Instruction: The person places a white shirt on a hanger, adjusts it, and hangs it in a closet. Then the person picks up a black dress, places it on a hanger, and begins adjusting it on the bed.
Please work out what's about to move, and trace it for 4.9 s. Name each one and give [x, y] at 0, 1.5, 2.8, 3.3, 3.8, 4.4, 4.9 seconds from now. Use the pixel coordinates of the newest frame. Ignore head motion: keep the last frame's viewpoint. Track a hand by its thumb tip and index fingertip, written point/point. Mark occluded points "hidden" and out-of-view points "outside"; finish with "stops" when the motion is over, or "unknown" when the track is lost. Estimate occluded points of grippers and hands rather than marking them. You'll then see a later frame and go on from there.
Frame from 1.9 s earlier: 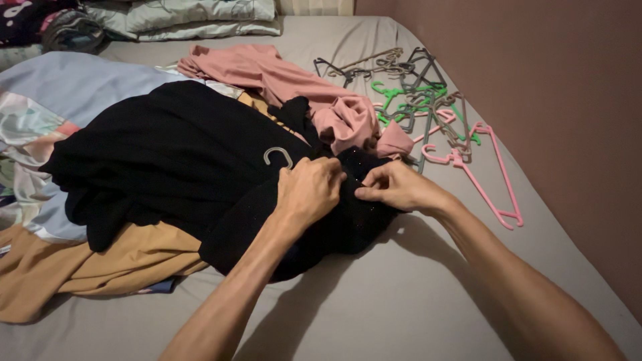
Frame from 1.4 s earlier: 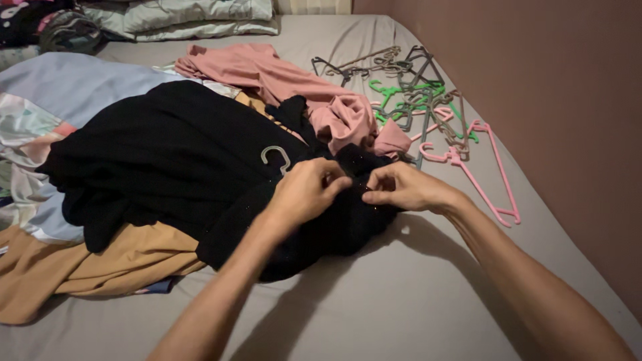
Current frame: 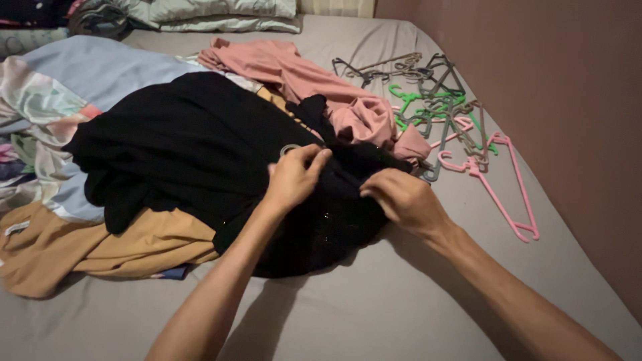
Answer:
grey plastic hanger: [292, 150] [303, 163] [303, 163] [303, 163] [303, 163] [303, 163] [300, 152]
left hand: [324, 145]/[316, 151] [383, 234]/[367, 237] [356, 183]/[346, 170] [358, 177]/[344, 170] [352, 173]/[342, 160] [348, 166]/[339, 167] [346, 165]/[341, 164]
right hand: [368, 196]/[368, 187] [369, 182]/[368, 178] [363, 178]/[362, 177] [364, 174]/[361, 173] [363, 175]/[360, 171] [357, 180]/[358, 178] [356, 188]/[361, 187]

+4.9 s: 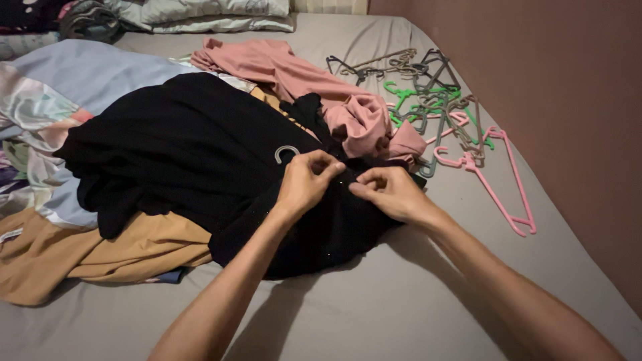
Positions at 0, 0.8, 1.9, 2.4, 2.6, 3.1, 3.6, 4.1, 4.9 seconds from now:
grey plastic hanger: [294, 153] [298, 158] [297, 160] [300, 157] [301, 160] [283, 154] [281, 151] [295, 156] [284, 157]
left hand: [342, 165]/[337, 165] [342, 164]/[341, 174] [342, 157]/[341, 161] [344, 159]/[344, 166] [347, 161]/[351, 170] [329, 147]/[331, 149] [339, 172]/[332, 168] [347, 179]/[341, 177] [339, 165]/[336, 163]
right hand: [353, 188]/[357, 187] [354, 188]/[355, 172] [354, 179]/[351, 169] [354, 186]/[349, 174] [355, 188]/[346, 177] [362, 196]/[354, 186] [357, 184]/[356, 174] [352, 188]/[352, 174] [361, 202]/[356, 170]

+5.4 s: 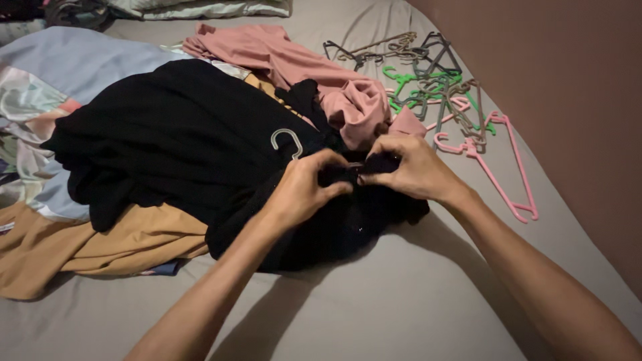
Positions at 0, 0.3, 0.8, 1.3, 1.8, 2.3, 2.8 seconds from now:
left hand: [349, 188]/[345, 166] [341, 170]/[334, 168] [344, 177]/[339, 182] [354, 170]/[344, 176] [358, 171]/[343, 180] [351, 170]/[349, 159] [352, 188]/[348, 171]
right hand: [365, 180]/[371, 163] [369, 166]/[378, 161] [369, 163]/[387, 174] [367, 173]/[368, 158] [367, 174]/[378, 165] [364, 171]/[364, 146] [355, 179]/[357, 168]

